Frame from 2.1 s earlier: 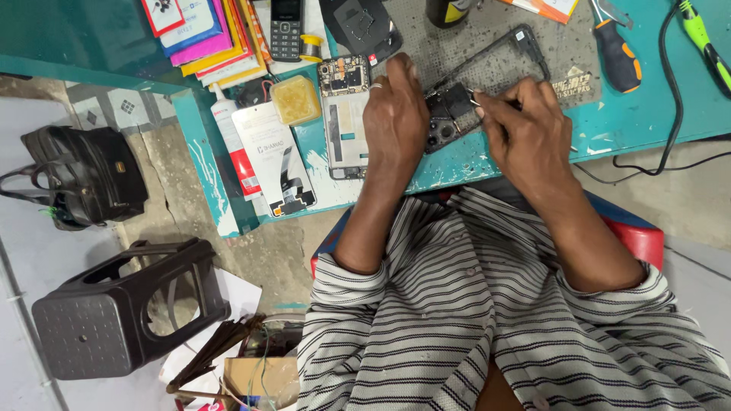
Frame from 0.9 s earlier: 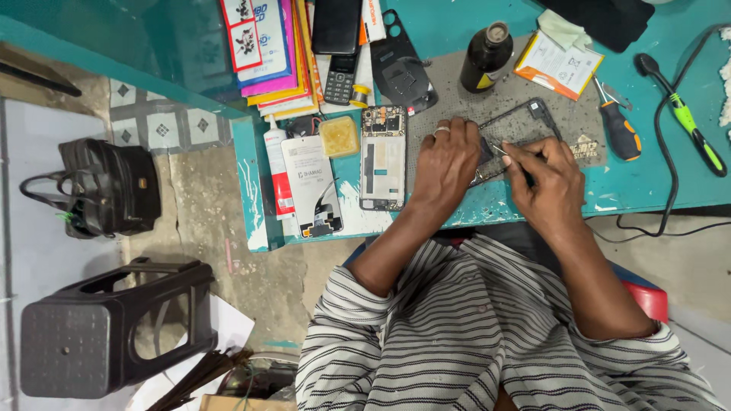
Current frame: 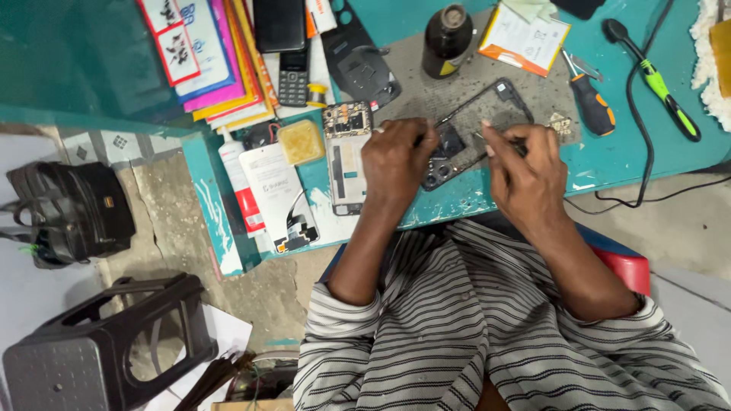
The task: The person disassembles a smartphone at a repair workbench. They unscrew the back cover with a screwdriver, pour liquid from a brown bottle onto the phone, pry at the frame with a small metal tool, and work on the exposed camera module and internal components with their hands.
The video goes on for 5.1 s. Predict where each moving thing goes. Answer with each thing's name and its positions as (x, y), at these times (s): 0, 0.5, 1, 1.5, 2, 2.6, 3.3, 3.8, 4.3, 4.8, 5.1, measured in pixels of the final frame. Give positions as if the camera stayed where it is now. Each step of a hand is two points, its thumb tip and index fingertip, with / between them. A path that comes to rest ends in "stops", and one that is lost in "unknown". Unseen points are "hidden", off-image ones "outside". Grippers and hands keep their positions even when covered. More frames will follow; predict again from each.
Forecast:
thin metal pry tool: (514, 151) (575, 113) (585, 102) (566, 127) (519, 123) (514, 123) (511, 123) (520, 120) (574, 109) (640, 102) (641, 114)
black and orange screwdriver: (591, 102) (591, 102) (591, 102) (591, 102) (591, 102) (591, 102) (591, 102) (591, 102) (591, 102) (622, 70) (729, 80)
left hand: (433, 128)/(424, 132) (418, 92)/(420, 73) (414, 60)/(410, 27) (468, 149)/(439, 113) (478, 173)/(433, 122) (473, 170)/(433, 120) (472, 171)/(432, 119) (474, 172)/(434, 119) (482, 174)/(437, 120) (443, 165)/(426, 153) (472, 191)/(442, 139)
right hand: (495, 151)/(484, 127) (521, 140)/(521, 119) (531, 134)/(533, 114) (529, 135)/(522, 120) (499, 132)/(482, 109) (490, 134)/(478, 111) (484, 131)/(474, 109) (491, 125)/(478, 107) (536, 117)/(523, 96) (591, 110)/(590, 95) (561, 121)/(562, 109)

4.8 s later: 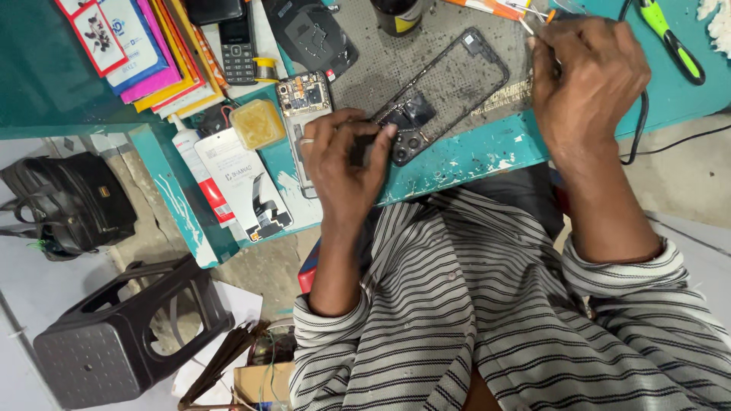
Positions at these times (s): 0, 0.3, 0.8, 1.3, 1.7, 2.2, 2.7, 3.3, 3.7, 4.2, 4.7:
black phone frame with camera module: (443, 97) (444, 100) (437, 101) (439, 100) (435, 102) (448, 92) (471, 58) (467, 63) (480, 75) (482, 79) (447, 91)
thin metal pry tool: (557, 59) (555, 72) (539, 79) (551, 74) stops
black and orange screwdriver: (562, 16) (601, 43) stops
left hand: (394, 133)/(374, 122) (428, 158)/(388, 106) (422, 162)/(377, 107) (419, 165)/(374, 108) (421, 156)/(375, 107) (426, 154)/(369, 98) (383, 134)/(353, 99) (383, 137)/(354, 96) (392, 156)/(362, 122) (394, 162)/(363, 129) (375, 164)/(350, 153)
right hand: (546, 60)/(544, 43) (515, 75)/(515, 62) (512, 77)/(507, 66) (581, 52)/(573, 36) (582, 32)/(590, 33) (522, 56)/(516, 37) (576, 52)/(566, 29) (565, 83)/(557, 58) (488, 74)/(470, 67) (481, 80)/(474, 86) (481, 87)/(471, 98)

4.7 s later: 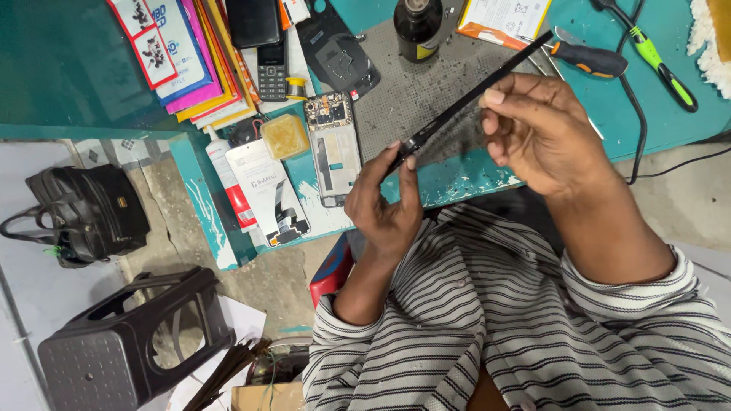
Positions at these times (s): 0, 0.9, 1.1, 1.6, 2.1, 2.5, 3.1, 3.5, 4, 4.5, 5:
black phone frame with camera module: (471, 98) (389, 106) (407, 114) (427, 101) (432, 99) (433, 139) (417, 174) (437, 201) (463, 217) (467, 215) (466, 209)
brown bottle: (418, 27) (418, 27) (418, 27) (418, 27) (418, 27) (418, 27) (426, 35) (437, 48) (457, 70) (451, 65) (458, 64)
left hand: (407, 158)/(386, 147) (316, 151)/(311, 125) (325, 146)/(319, 120) (362, 116)/(341, 75) (366, 106)/(352, 67) (368, 130)/(367, 106) (350, 177)/(363, 139) (393, 177)/(411, 144) (426, 184)/(444, 161) (431, 182)/(449, 160) (424, 176)/(441, 151)
right hand: (501, 94)/(492, 103) (560, 29)/(566, 29) (527, 68)/(515, 49) (512, 137)/(523, 140) (513, 147)/(526, 151) (530, 109)/(524, 115) (420, 66)/(438, 26) unknown

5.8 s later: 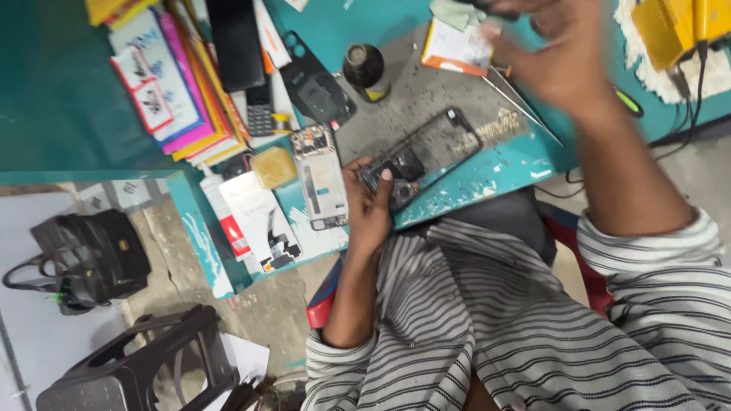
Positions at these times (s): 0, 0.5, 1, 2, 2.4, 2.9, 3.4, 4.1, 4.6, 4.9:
black phone frame with camera module: (419, 158) (431, 151) (445, 131) (436, 112) stops
thin metal pry tool: (523, 110) (515, 102) (533, 102) (430, 141) (428, 143) (430, 160) (429, 172) (421, 172) (423, 169) (423, 164)
left hand: (389, 174)/(369, 160) (418, 192)/(363, 142) (428, 174)/(378, 125) (408, 166)/(338, 118) (406, 168)/(340, 118) (403, 170)/(345, 124) (401, 174)/(339, 130) stops
right hand: (479, 51)/(496, 14) (510, 106)/(519, 95) (533, 102)/(529, 80) (411, 154)/(393, 138) (408, 158)/(386, 141) (404, 168)/(382, 144) (405, 178)/(384, 154) (398, 170)/(389, 154) (395, 175)/(382, 149) (398, 175)/(381, 146)

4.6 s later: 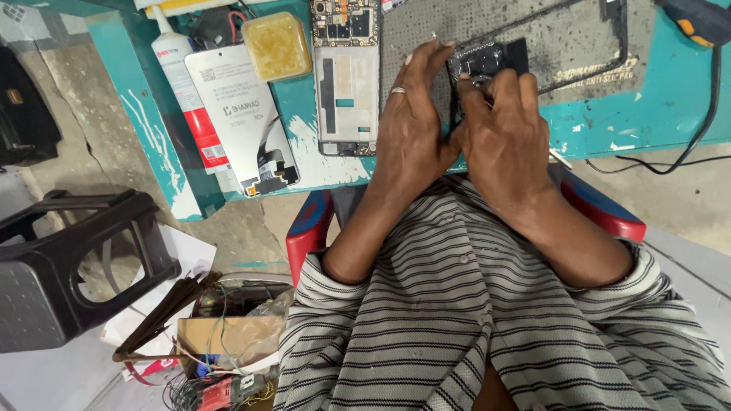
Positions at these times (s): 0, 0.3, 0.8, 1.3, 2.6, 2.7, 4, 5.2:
black phone frame with camera module: (538, 55) (538, 53) (539, 54) (539, 54) (561, 69) (561, 69) (561, 69) (571, 74)
thin metal pry tool: (512, 121) (513, 115) (512, 126) (514, 124) (560, 194) (555, 191) (675, 190) (682, 149)
left hand: (468, 118)/(422, 41) (470, 119)/(423, 45) (465, 120)/(421, 43) (464, 121)/(421, 41) (507, 192)/(503, 172) (498, 190)/(499, 177) (472, 151)/(449, 152) (498, 138)/(483, 38)
right hand: (468, 117)/(463, 80) (469, 118)/(464, 75) (469, 122)/(462, 77) (474, 119)/(463, 72) (528, 194)/(541, 172) (525, 198)/(533, 179) (629, 191)/(650, 169) (655, 133)/(667, 111)

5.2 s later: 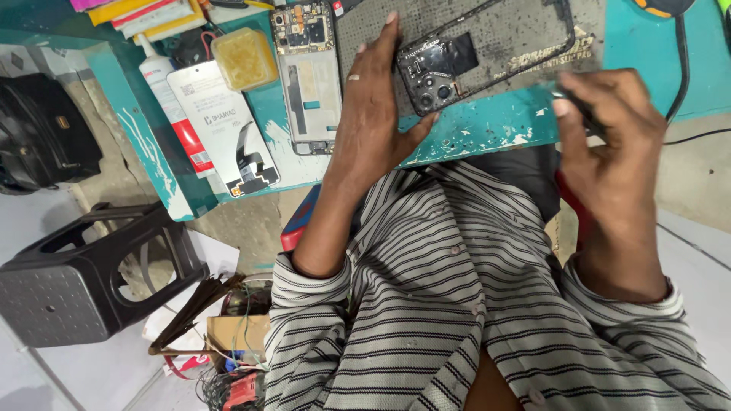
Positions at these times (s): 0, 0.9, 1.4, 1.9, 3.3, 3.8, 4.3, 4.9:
black phone frame with camera module: (485, 51) (475, 61) (452, 55) (446, 48) (407, 143) (411, 151) (415, 154) (418, 148)
thin metal pry tool: (585, 112) (588, 64) hidden hidden hidden hidden hidden hidden
brown bottle: hidden hidden hidden hidden outside (495, 15) (493, 10) outside
left hand: (436, 117)/(386, 27) (410, 109)/(349, 32) (493, 126)/(378, 44) (404, 71)/(360, 43) (370, 94)/(404, 64) (387, 100)/(415, 83) (393, 105)/(426, 82) (399, 101)/(428, 75)
right hand: (562, 99)/(565, 78) (559, 65)/(569, 50) unknown

